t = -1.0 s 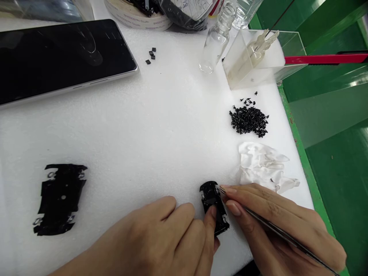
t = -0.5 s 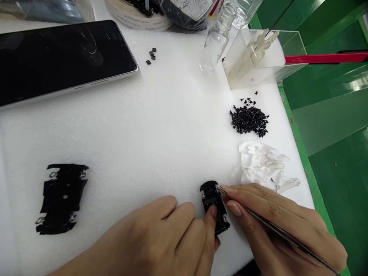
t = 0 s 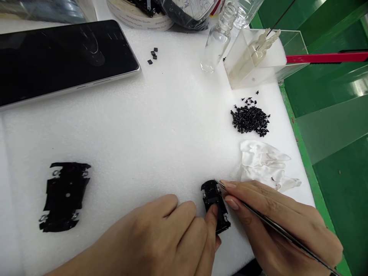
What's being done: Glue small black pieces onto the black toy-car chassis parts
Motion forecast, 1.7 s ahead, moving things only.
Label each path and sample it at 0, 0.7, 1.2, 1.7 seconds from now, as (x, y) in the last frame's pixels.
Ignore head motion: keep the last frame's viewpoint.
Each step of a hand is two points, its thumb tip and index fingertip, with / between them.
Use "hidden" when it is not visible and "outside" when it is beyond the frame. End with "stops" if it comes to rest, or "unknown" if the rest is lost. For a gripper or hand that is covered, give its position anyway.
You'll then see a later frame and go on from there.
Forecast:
metal tweezers: (276, 228) (278, 230) (293, 223) (322, 203)
left hand: (224, 252)/(220, 226) (207, 229)/(215, 217) (208, 233)/(219, 216) (214, 238)/(222, 213)
right hand: (233, 198)/(229, 192) (237, 203)/(233, 202) (248, 200)/(247, 192) (299, 192)/(284, 185)

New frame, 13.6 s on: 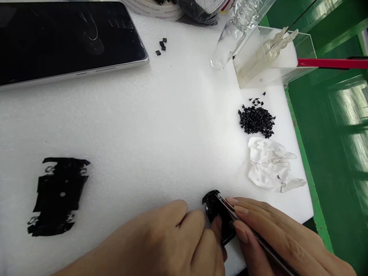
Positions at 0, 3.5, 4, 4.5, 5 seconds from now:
metal tweezers: (265, 244) (306, 226) (263, 240) (266, 238) (269, 235)
black toy-car chassis: (219, 217) hidden hidden (219, 208) (219, 208)
right hand: (240, 219)/(235, 211) (269, 208)/(263, 198) (241, 218)/(232, 210) unknown

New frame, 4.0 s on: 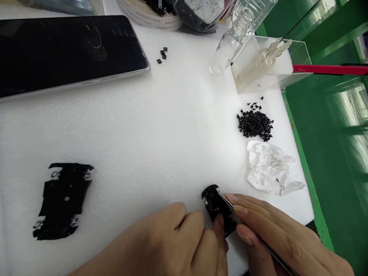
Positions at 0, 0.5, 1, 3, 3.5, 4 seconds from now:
metal tweezers: (263, 243) (266, 241) (269, 239) (222, 116) (215, 120) (215, 120)
black toy-car chassis: hidden (219, 211) (219, 211) (227, 215) stops
thin glue applicator needle: (302, 18) (302, 18) (302, 18) (302, 18) outside hidden

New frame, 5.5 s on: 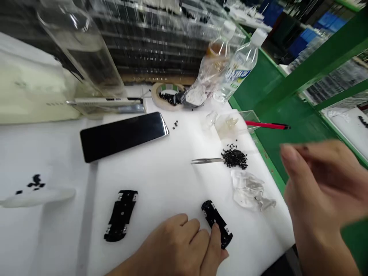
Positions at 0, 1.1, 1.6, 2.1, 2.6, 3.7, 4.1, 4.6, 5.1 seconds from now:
black toy-car chassis: (217, 223) (213, 222) (207, 222) (220, 231) stops
small flat black piece: (174, 128) hidden hidden outside outside outside outside outside outside
left hand: (219, 249)/(222, 232) (214, 243)/(200, 250) (226, 273)/(215, 255) outside outside outside outside outside outside

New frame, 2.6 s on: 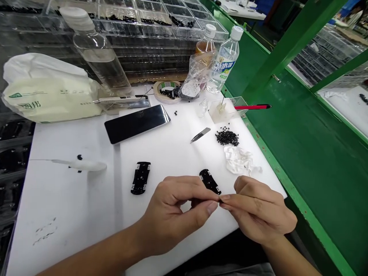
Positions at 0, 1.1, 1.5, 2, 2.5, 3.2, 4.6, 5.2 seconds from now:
small flat black piece: (220, 201) (221, 206) (221, 208) (220, 205) (219, 202) (224, 177) hidden hidden
left hand: (215, 205)/(230, 203) (217, 210)/(228, 206) (216, 213)/(224, 209) (219, 196)/(214, 206) (210, 203)/(224, 204) (212, 200)/(214, 186) (212, 205)/(214, 190) (211, 204)/(214, 185)
right hand: (225, 198)/(221, 195) (226, 201)/(224, 202) (225, 204)/(223, 203) (220, 201)/(217, 196) (224, 201)/(222, 197) (228, 180)/(223, 178) (217, 171)/(209, 170) (219, 171)/(210, 165)

